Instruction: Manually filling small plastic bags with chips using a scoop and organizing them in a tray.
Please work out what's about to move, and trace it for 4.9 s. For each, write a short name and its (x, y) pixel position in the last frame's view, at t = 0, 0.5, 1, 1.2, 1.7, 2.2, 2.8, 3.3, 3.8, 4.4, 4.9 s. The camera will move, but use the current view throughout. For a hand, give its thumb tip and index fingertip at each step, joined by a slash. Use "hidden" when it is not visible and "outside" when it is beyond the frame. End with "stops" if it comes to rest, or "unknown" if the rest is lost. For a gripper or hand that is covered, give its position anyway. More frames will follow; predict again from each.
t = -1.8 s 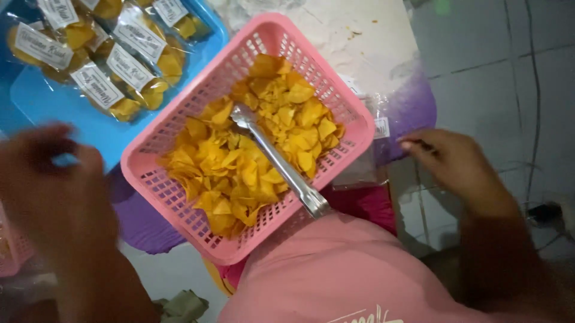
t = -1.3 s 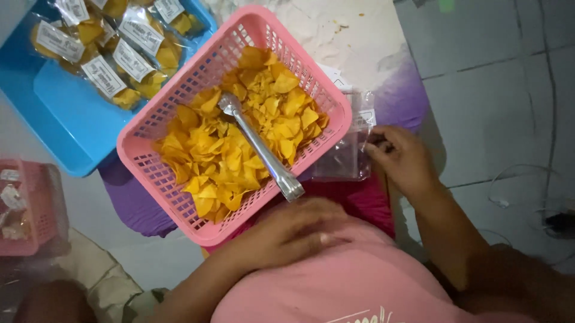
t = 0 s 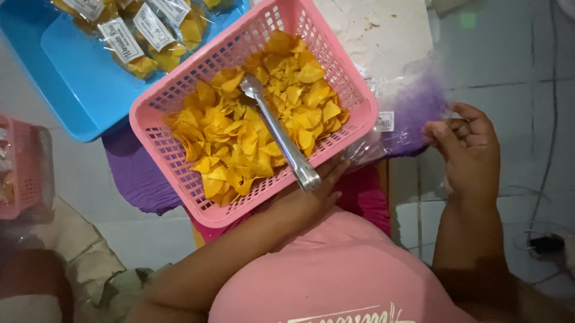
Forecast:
small clear plastic bag: (406, 112) (457, 142) (249, 181) (240, 176) (220, 180) (230, 174) (229, 173) (247, 190) (240, 180) (191, 154) (190, 157)
left hand: (335, 198)/(344, 164) (340, 225)/(360, 192) (220, 192)/(231, 166) (217, 176)/(222, 166) (229, 188)/(212, 194) (217, 189)/(220, 183) (222, 189)/(214, 191) (223, 213)/(220, 205) (196, 202)/(203, 194) (148, 200)/(158, 113) (136, 149)/(154, 113)
right hand: (438, 128)/(452, 107) (482, 141)/(511, 103) (294, 204)/(276, 178) (284, 205)/(267, 178) (239, 199)/(219, 172) (258, 180)/(246, 145) (249, 188)/(233, 165) (291, 184)/(270, 181) (291, 178)/(278, 170) (239, 170)/(226, 132) (234, 188)/(219, 153)

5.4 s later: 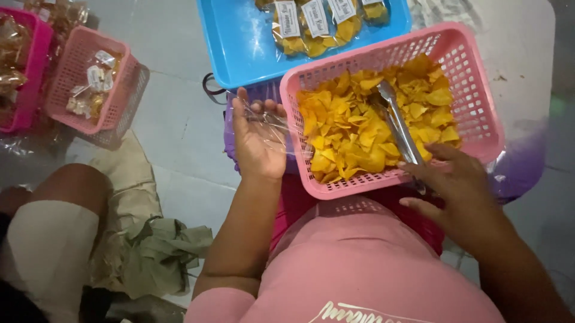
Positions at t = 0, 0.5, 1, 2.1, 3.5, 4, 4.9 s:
metal tongs: (402, 135) (498, 139) (473, 122) (463, 104) (491, 123) (469, 152) (451, 134)
small clear plastic bag: (272, 130) (267, 131) (275, 131) (276, 126) (281, 116) (282, 116) (292, 116)
left hand: (236, 104)/(241, 92) (232, 107)/(237, 97) (239, 107)/(245, 95) (243, 103)/(250, 95) (248, 93)/(256, 84) (250, 92)/(257, 83) (264, 103)/(276, 74)
right hand: (409, 205)/(407, 169) outside/(566, 153) (541, 119)/(540, 109) (533, 100)/(540, 80) (546, 120)/(547, 105) (510, 150)/(517, 133) (507, 123)/(497, 118)

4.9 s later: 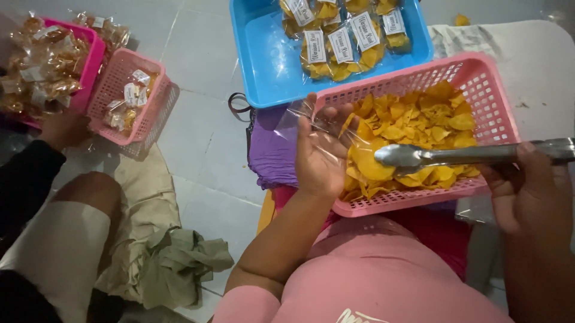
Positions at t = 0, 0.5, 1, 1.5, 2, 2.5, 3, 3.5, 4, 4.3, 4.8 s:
metal tongs: (476, 154) (491, 152) (459, 158) (439, 153) (458, 150) (465, 147) (492, 149) (470, 134) (446, 140) (512, 128) (481, 127)
small clear plastic bag: (323, 133) (332, 137) (356, 135) (358, 132) (351, 123) (358, 133) (340, 124) (326, 122) (327, 122) (327, 120) (335, 133)
left hand: (300, 119)/(311, 95) (334, 131)/(336, 103) (357, 133)/(361, 120) (396, 143)/(410, 127) (324, 125)/(335, 109) (332, 125)/(352, 116) (313, 120)/(336, 110) (299, 122)/(315, 110) (299, 120)/(308, 100) (297, 119)/(308, 99) (319, 126)/(332, 106)
right hand: (527, 151)/(517, 146) (540, 158)/(544, 153) (496, 168)/(510, 161) (479, 165)/(489, 157) (498, 162)/(510, 157) (505, 158)/(529, 146) (548, 185)/outside (501, 136)/(504, 117) (477, 134)/(485, 118) (560, 146)/(549, 129) (547, 119)/(529, 117)

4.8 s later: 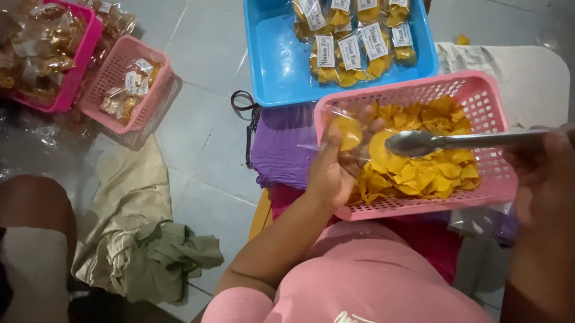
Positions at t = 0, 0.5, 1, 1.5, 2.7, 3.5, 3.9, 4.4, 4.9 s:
metal tongs: (487, 141) (460, 142) (452, 152) (444, 155) (450, 148) (500, 121) (431, 124) (518, 123) (509, 122)
small clear plastic bag: (349, 136) (345, 138) (337, 130) (352, 139) (363, 151) (329, 120) (335, 126) (339, 126) (355, 138)
left hand: (334, 128)/(347, 110) (344, 130)/(360, 111) (333, 125)/(361, 110) (338, 133)/(365, 120) (329, 132)/(347, 121) (289, 125)/(301, 110) (297, 128)/(304, 115) (298, 129)/(310, 113) (325, 137)/(333, 116)
right hand: (553, 138)/(534, 135) (515, 140)/(506, 140) (494, 153)/(514, 152) (484, 156)/(495, 151) (497, 150)/(514, 137) (545, 141)/(545, 122) (459, 121)/(477, 108) outside/(572, 132) outside/(565, 116)

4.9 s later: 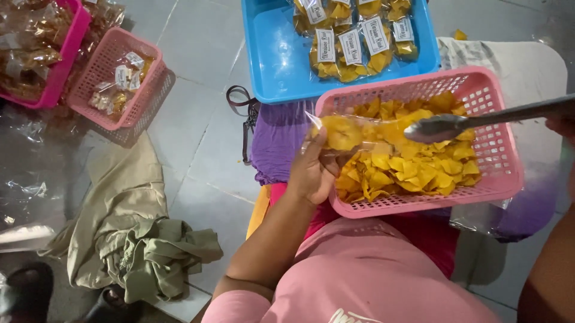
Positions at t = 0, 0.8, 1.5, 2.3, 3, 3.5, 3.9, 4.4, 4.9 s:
metal tongs: (503, 117) (488, 121) (496, 126) (423, 165) (428, 166) stops
small clear plastic bag: (352, 133) (360, 131) (363, 131) (364, 127) (395, 156) (383, 146) (352, 130) (352, 132) (355, 140)
small clear plastic bag: hidden hidden hidden hidden (440, 148) (545, 154) (496, 195) (469, 213) (469, 213)
left hand: (322, 132)/(330, 111) (326, 135)/(337, 135) (331, 135)/(341, 136) (323, 129)/(340, 129) (356, 159)/(366, 122) (365, 157)/(374, 152) (329, 145)/(344, 135) (323, 147)/(342, 135) (325, 153)/(346, 141)
right hand: (573, 123)/(558, 110) outside/(558, 111) outside/(566, 122) (454, 219)/(426, 196) (457, 149)/(475, 150) (540, 139)/(558, 125) (537, 184)/(536, 171) (488, 141)/(479, 139) (484, 143)/(479, 147)

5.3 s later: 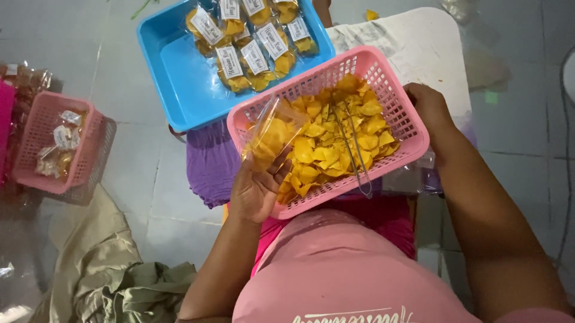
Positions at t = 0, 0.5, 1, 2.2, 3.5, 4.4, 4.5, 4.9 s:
small clear plastic bag: (273, 134) (278, 134) (292, 142) (296, 151) (294, 156) (300, 157) stops
white printed paper label: hidden (421, 72) (376, 110) (336, 148) (336, 149) (337, 153) (340, 153) (327, 155)
left hand: (246, 155)/(265, 137) (253, 155)/(270, 140) (266, 162)/(275, 147) (280, 168)/(274, 148) (290, 169)/(278, 149) (279, 167)/(288, 146) (280, 168)/(287, 146) (284, 167)/(283, 142)
right hand: (397, 103)/(396, 101) (428, 85)/(429, 77) (390, 110)/(392, 99) (345, 144)/(345, 148) (338, 160)/(332, 142) (337, 160)/(336, 154) (338, 157)/(335, 151) (334, 155)/(330, 148)

